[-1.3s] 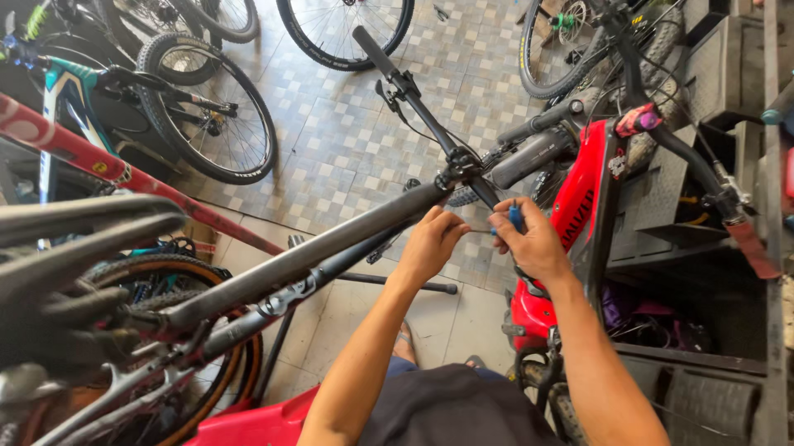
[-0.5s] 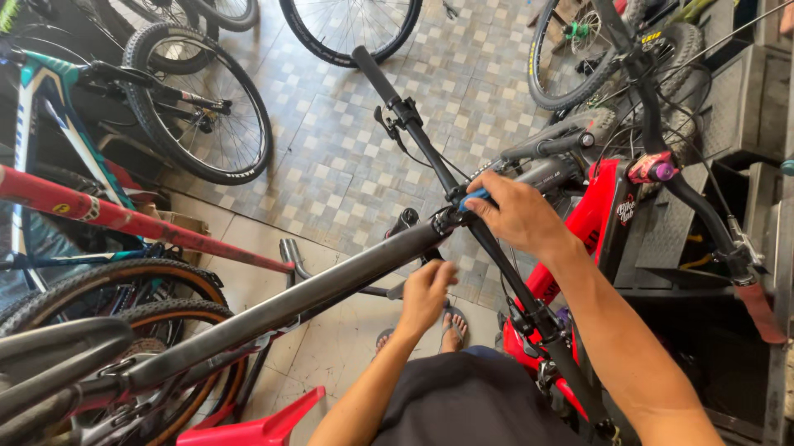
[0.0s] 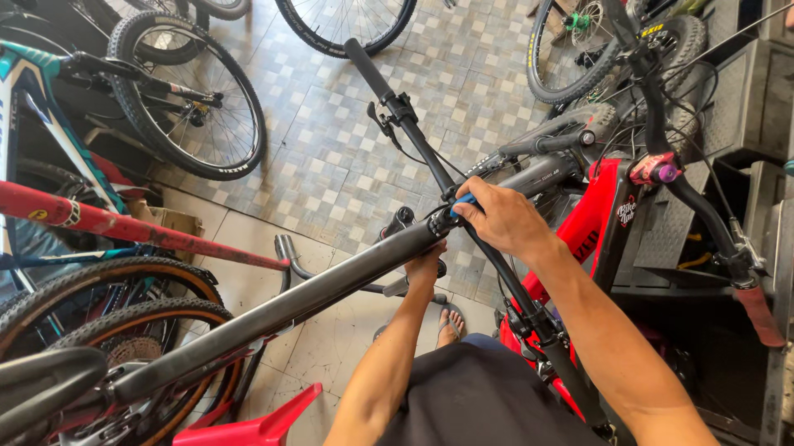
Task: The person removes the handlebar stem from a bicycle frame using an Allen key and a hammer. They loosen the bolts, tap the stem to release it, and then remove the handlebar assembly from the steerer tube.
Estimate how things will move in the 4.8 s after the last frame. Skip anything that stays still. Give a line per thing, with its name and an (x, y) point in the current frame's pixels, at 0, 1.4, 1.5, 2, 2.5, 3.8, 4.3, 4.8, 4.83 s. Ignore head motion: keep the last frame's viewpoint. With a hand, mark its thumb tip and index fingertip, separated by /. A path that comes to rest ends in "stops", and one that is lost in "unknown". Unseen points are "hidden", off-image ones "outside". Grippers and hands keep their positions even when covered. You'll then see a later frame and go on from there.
blue T-handle Allen key: (466, 199) (473, 152) (487, 146) (480, 163) (473, 171) (470, 177) (470, 163) (477, 164) (477, 166)
left hand: (444, 245)/(437, 240) (438, 255)/(439, 260) (438, 252)/(438, 258) (441, 244)/(441, 250) stops
right hand: (456, 209)/(465, 195) (470, 160)/(468, 154) (484, 153)/(484, 139) (476, 169)/(469, 146) (471, 175)/(463, 153) (498, 189)/(481, 162) (456, 178)/(459, 155) (462, 185)/(471, 158) (461, 185)/(471, 158)

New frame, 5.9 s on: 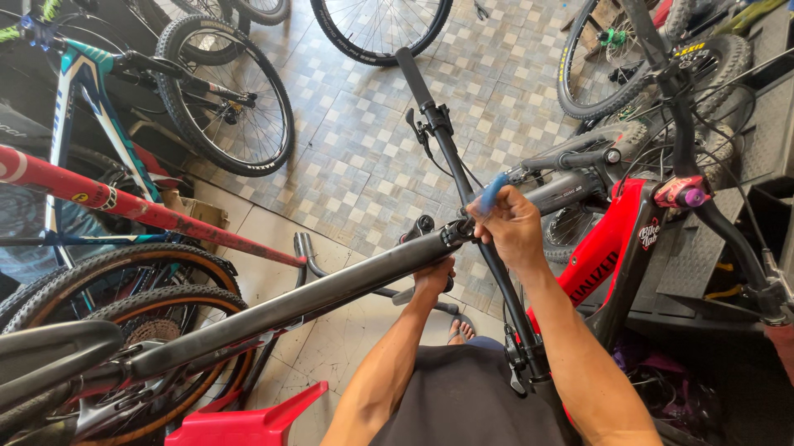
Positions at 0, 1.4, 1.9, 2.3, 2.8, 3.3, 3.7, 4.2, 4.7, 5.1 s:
blue T-handle Allen key: (491, 193) (493, 184) (504, 195) (502, 192) (503, 187) (512, 192) (509, 188) (511, 189) (503, 186) (524, 192)
right hand: (473, 206)/(475, 199) (474, 209)/(475, 203) (483, 210)/(486, 203) (478, 215)/(484, 207) (486, 210)/(480, 204) (486, 207)/(483, 202) (478, 205)/(486, 200) (477, 206)/(489, 199) (475, 207)/(478, 198) (520, 193)/(486, 215)

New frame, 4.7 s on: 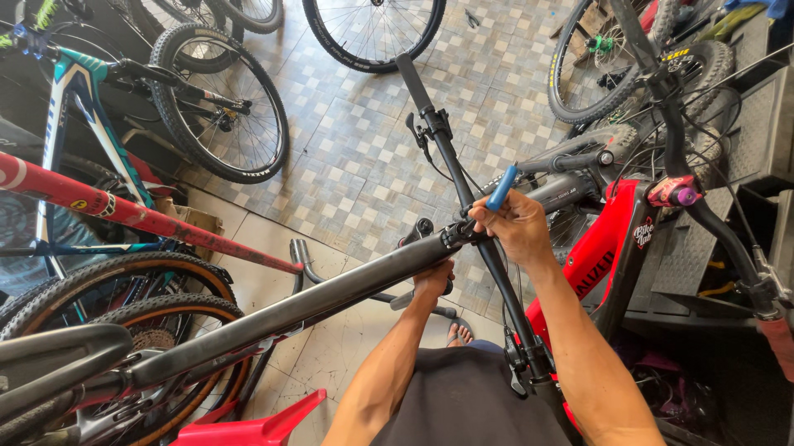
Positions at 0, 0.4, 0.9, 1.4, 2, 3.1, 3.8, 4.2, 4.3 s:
blue T-handle Allen key: (501, 190) (523, 196) (499, 179) (506, 203) (502, 199) (514, 198) (506, 198) (494, 197) (491, 199)
right hand: (475, 211)/(477, 202) (519, 197)/(485, 219) (504, 194)/(491, 159) (523, 206)/(507, 183) (472, 218)/(484, 206) (485, 215)/(480, 210) (486, 213)/(479, 210) (470, 212)/(483, 210) (471, 212)/(482, 211)

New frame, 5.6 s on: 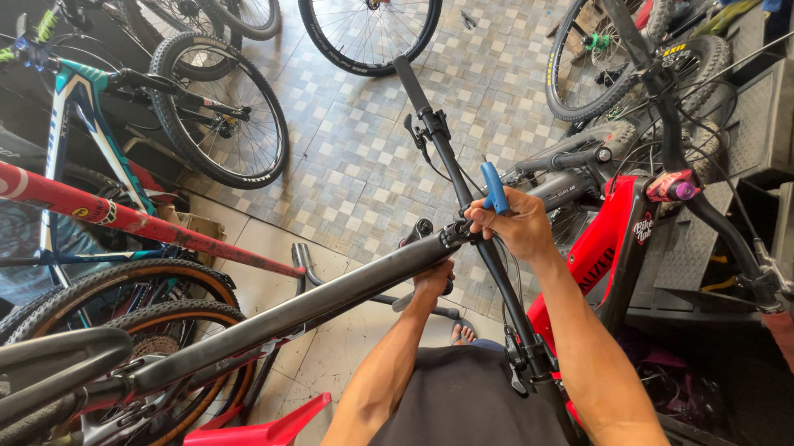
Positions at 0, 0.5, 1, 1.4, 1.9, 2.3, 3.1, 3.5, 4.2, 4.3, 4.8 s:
blue T-handle Allen key: (494, 190) (494, 175) (490, 198) (481, 207) (480, 209) (476, 211) (471, 229) (475, 220) (470, 219) (474, 212) (477, 222)
right hand: (476, 210)/(476, 203) (500, 197)/(497, 188) (491, 202)/(490, 190) (468, 210)/(478, 203) (470, 215)/(479, 203) (462, 211)/(493, 212) (485, 227)/(463, 230) (486, 231)/(459, 194) (468, 215)/(472, 203) (473, 214)/(474, 196) (488, 218)/(471, 216)

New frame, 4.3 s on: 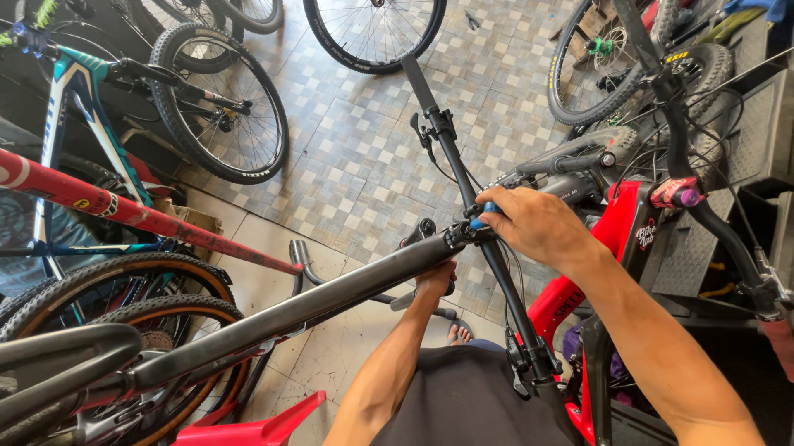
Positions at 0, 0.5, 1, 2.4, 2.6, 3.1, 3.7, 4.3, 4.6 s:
right hand: (483, 218)/(484, 200) (498, 223)/(480, 220) (497, 218)/(480, 211) (486, 226)/(475, 218) (481, 226)/(473, 212) (491, 224)/(468, 204) (485, 235)/(474, 216) (482, 230)/(475, 220) (485, 224)/(461, 200)

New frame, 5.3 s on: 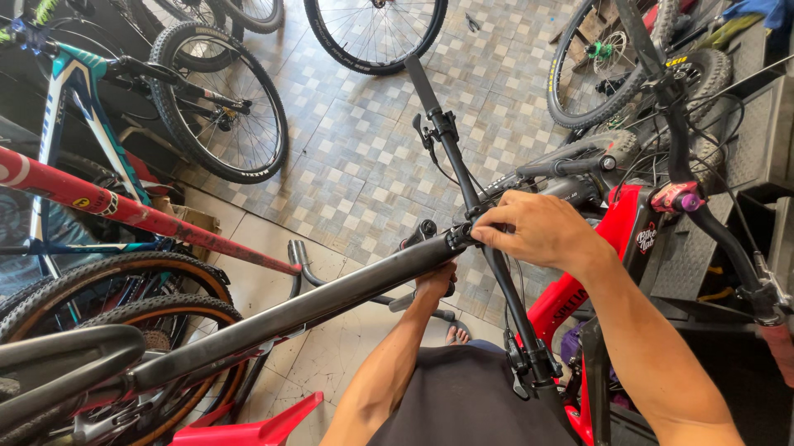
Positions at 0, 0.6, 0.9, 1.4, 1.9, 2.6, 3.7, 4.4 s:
blue T-handle Allen key: (483, 217) (487, 220) (486, 214) (487, 223) (484, 220) (525, 238) hidden hidden
right hand: (481, 234)/(482, 225) (489, 225)/(486, 212) (487, 218)/(473, 190) (496, 233)/(483, 218) (476, 230)/(491, 223) (491, 199)/(511, 203) (471, 233)/(487, 225) (471, 234)/(481, 222)

